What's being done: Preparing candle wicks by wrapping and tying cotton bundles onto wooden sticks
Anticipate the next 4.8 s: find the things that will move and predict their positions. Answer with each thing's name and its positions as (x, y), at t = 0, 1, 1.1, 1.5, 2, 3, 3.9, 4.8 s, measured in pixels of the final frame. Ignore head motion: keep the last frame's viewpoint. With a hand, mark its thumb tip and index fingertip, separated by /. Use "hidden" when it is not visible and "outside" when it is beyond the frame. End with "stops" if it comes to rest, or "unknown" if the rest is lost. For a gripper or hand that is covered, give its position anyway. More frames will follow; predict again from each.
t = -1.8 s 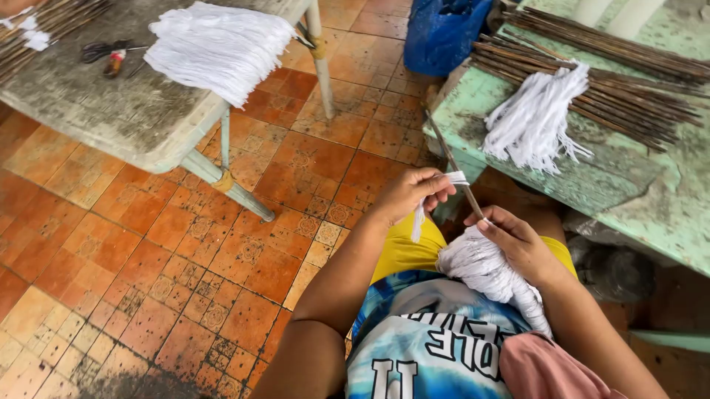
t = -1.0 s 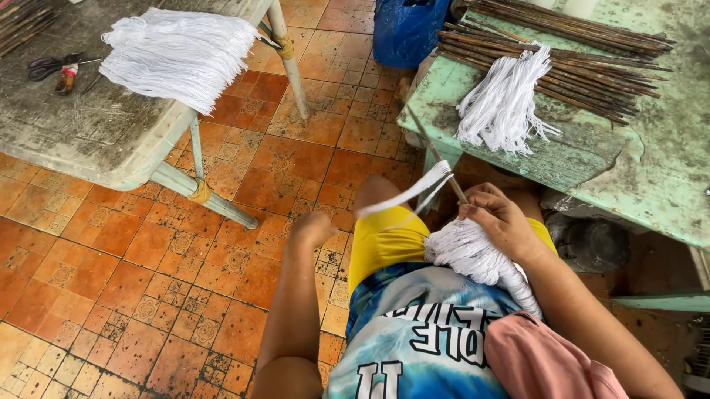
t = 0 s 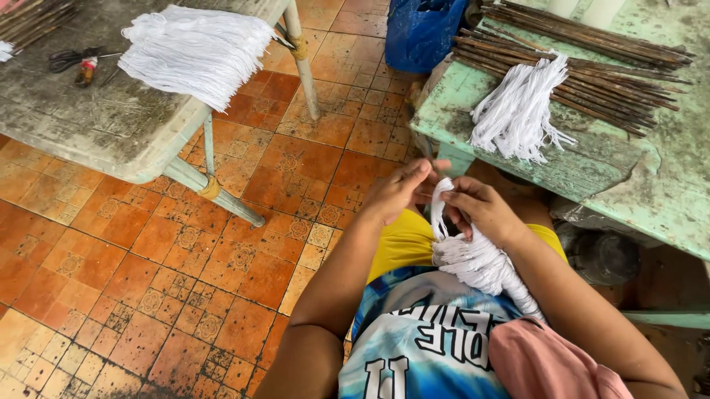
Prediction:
thin wooden stick: (449, 191) (441, 163) (442, 171) (445, 175) (469, 162) (468, 168) stops
left hand: (430, 162)/(442, 170) (324, 69)/(334, 7) (315, 17)/outside (450, 178)/(453, 176) (438, 192)/(442, 193) (446, 193)/(444, 194) (449, 201)/(447, 197) (440, 200)/(439, 198)
right hand: (443, 197)/(443, 199) (450, 192)/(448, 175) (449, 196)/(445, 177) (457, 193)/(445, 175) (458, 190)/(460, 192) (459, 196)/(463, 198) stops

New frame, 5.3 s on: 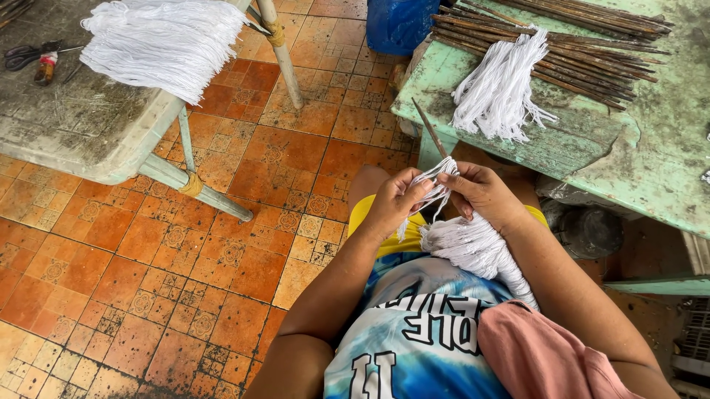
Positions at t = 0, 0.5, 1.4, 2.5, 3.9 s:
left hand: (428, 183)/(428, 189) (426, 182)/(426, 184) (412, 177)/(423, 179) (425, 178)/(425, 183) (438, 202)/(436, 190)
right hand: (439, 178)/(443, 184) (442, 177)/(443, 184) (442, 183)/(447, 188) (442, 181)/(442, 184) (449, 185)/(443, 169)

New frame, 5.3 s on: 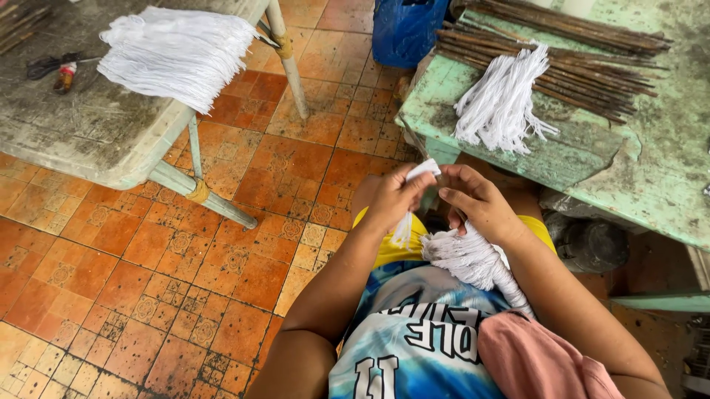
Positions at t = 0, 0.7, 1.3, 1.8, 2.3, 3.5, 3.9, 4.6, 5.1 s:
thin wooden stick: (437, 177) (431, 162) (457, 162) (412, 176) (429, 170) (439, 173) (444, 163) (442, 169) (449, 165)
small bunch of white cotton wicks: (414, 186) (428, 181) (415, 181) (423, 204) (423, 197) (418, 199) (402, 190) (431, 205) (444, 203)
left hand: (428, 174)/(429, 183) (445, 181)/(439, 195) (378, 195)/(385, 207) (379, 173)/(394, 152) (431, 187)/(433, 191) (407, 199)/(407, 212) (369, 183)/(378, 182) outside (388, 136)/(386, 120)
right hand: (441, 193)/(436, 175) (442, 177)/(430, 178) (465, 161)/(444, 152) (431, 205)/(415, 167) (444, 188)/(434, 156) (432, 186)/(430, 200) (439, 182)/(441, 193) (437, 191)/(436, 162) (453, 184)/(456, 146)

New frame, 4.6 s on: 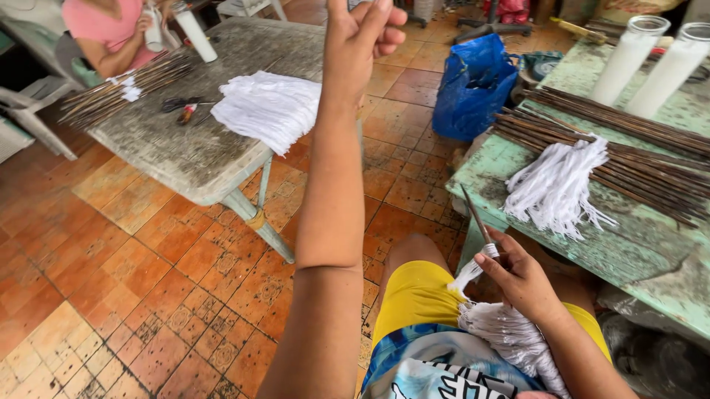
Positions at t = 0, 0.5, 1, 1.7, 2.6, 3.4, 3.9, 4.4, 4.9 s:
thin wooden stick: (486, 238) (493, 235) (485, 235) (495, 240) (497, 238) (511, 236) stops
small bunch of white cotton wicks: (470, 270) (483, 270) (461, 277) (482, 271) (485, 270) (482, 258) stops
left hand: (385, 3)/outside (438, 199)/(438, 186) (495, 253)/(494, 262) (489, 269)/(489, 275) (480, 215)/(499, 212) (484, 241)/(486, 247) (488, 255)/(485, 253) (480, 252)/(482, 252) (480, 258)/(483, 254)
right hand: (478, 258)/(480, 231) (495, 253)/(502, 219) (496, 267)/(498, 220) (488, 254)/(494, 269) (496, 251)/(500, 271) (501, 253)/(502, 258) (496, 254)/(500, 260) stops

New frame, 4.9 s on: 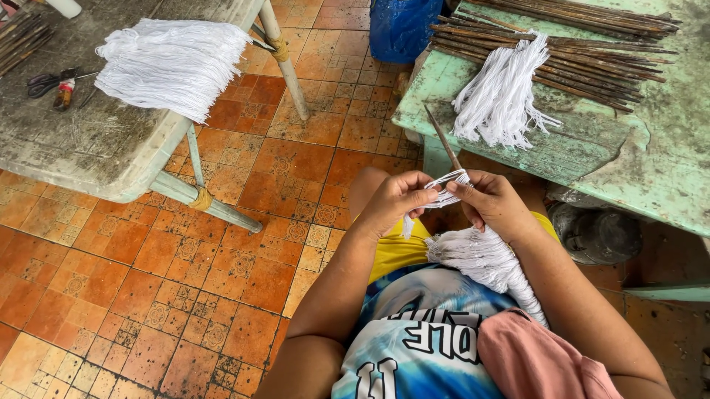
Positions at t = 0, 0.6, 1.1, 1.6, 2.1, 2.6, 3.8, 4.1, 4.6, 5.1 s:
small bunch of white cotton wicks: (438, 194) (436, 190) (436, 190) (434, 192) (437, 190) (430, 190) (432, 186) (432, 187) (433, 186) (426, 186)
left hand: (436, 195)/(437, 190) (431, 184)/(431, 187) (430, 189)/(433, 189) (427, 185)/(435, 190) (438, 193)/(435, 195) (424, 178)/(425, 189) (436, 199)/(432, 196) (434, 189)/(430, 193) (435, 190)/(430, 195) (429, 180)/(427, 196)
right hand: (448, 186)/(452, 195) (449, 192)/(451, 196) (447, 192)/(451, 197) (445, 191)/(449, 199) (446, 187)/(450, 198) (439, 194)/(443, 199) (445, 191)/(448, 197) (443, 199)/(448, 199) (442, 200)/(447, 202) (436, 192)/(440, 203)

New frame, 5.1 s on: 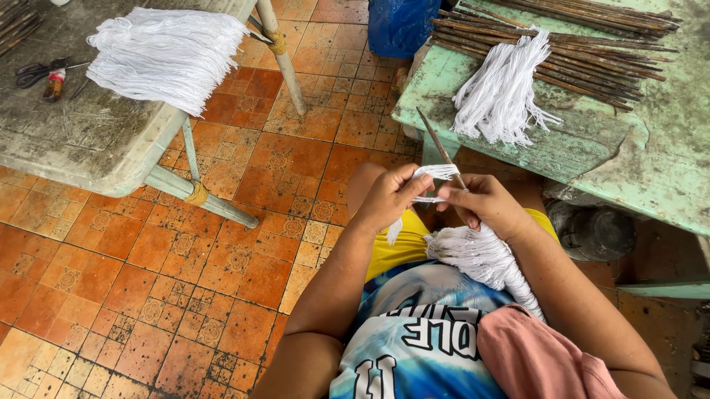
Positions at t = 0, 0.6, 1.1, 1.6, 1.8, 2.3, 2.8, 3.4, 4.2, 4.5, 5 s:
thin wooden stick: (450, 164) (450, 163) (450, 162) (451, 162) (451, 178) (442, 188) (421, 158) (439, 171) (474, 176) stops
small bunch of white cotton wicks: (427, 182) (430, 183) (430, 182) (432, 186) (416, 172) (428, 200) (383, 165) (406, 178) (444, 176) (443, 178) (449, 177)
large bundle of white cotton wicks: (477, 257) (477, 257) (477, 256) (476, 256) (476, 259) (481, 262) (469, 215) (453, 227) (469, 244) stops
left hand: (430, 176)/(428, 192) (440, 192)/(432, 195) (435, 189)/(426, 194) (444, 203)/(437, 205) (420, 172)/(424, 183) (440, 170)/(452, 181) (382, 124)/(396, 137) (421, 130)/(434, 145) (453, 204)/(452, 195) (449, 201)/(451, 192) (461, 195)/(451, 196)
right hand: (437, 188)/(441, 199) (442, 201)/(443, 196) (445, 196)/(447, 197) (454, 184)/(451, 175) (449, 196)/(450, 185) (441, 213)/(453, 203) (551, 259)/(539, 210) (465, 230)/(464, 206) (459, 204)/(461, 187) (464, 198)/(463, 191) (466, 205)/(469, 200)

